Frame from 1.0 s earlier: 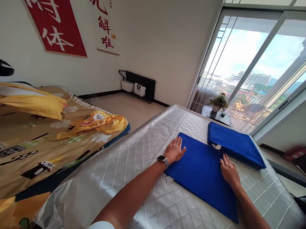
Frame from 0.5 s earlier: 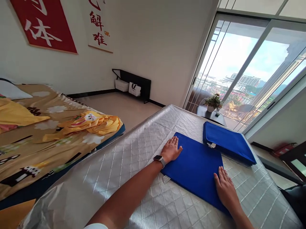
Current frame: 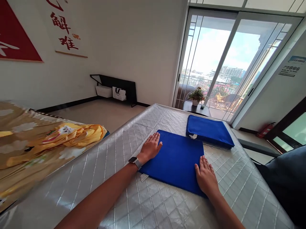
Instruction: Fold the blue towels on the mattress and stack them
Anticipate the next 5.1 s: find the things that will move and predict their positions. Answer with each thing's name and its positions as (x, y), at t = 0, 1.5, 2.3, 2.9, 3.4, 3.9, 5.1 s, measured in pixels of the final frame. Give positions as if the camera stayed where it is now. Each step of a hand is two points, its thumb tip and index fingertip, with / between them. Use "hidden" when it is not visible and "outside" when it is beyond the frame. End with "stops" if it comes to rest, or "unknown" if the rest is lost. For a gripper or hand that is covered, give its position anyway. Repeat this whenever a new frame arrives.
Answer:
left hand: (162, 142)/(160, 135) (161, 149)/(158, 140) (161, 147)/(158, 139) (193, 169)/(191, 157) (159, 155)/(155, 145) stops
right hand: (197, 166)/(201, 158) (197, 168)/(201, 160) (195, 169)/(201, 160) (196, 169)/(201, 160) (195, 170)/(201, 161) (196, 172)/(201, 162) (198, 156)/(201, 149)

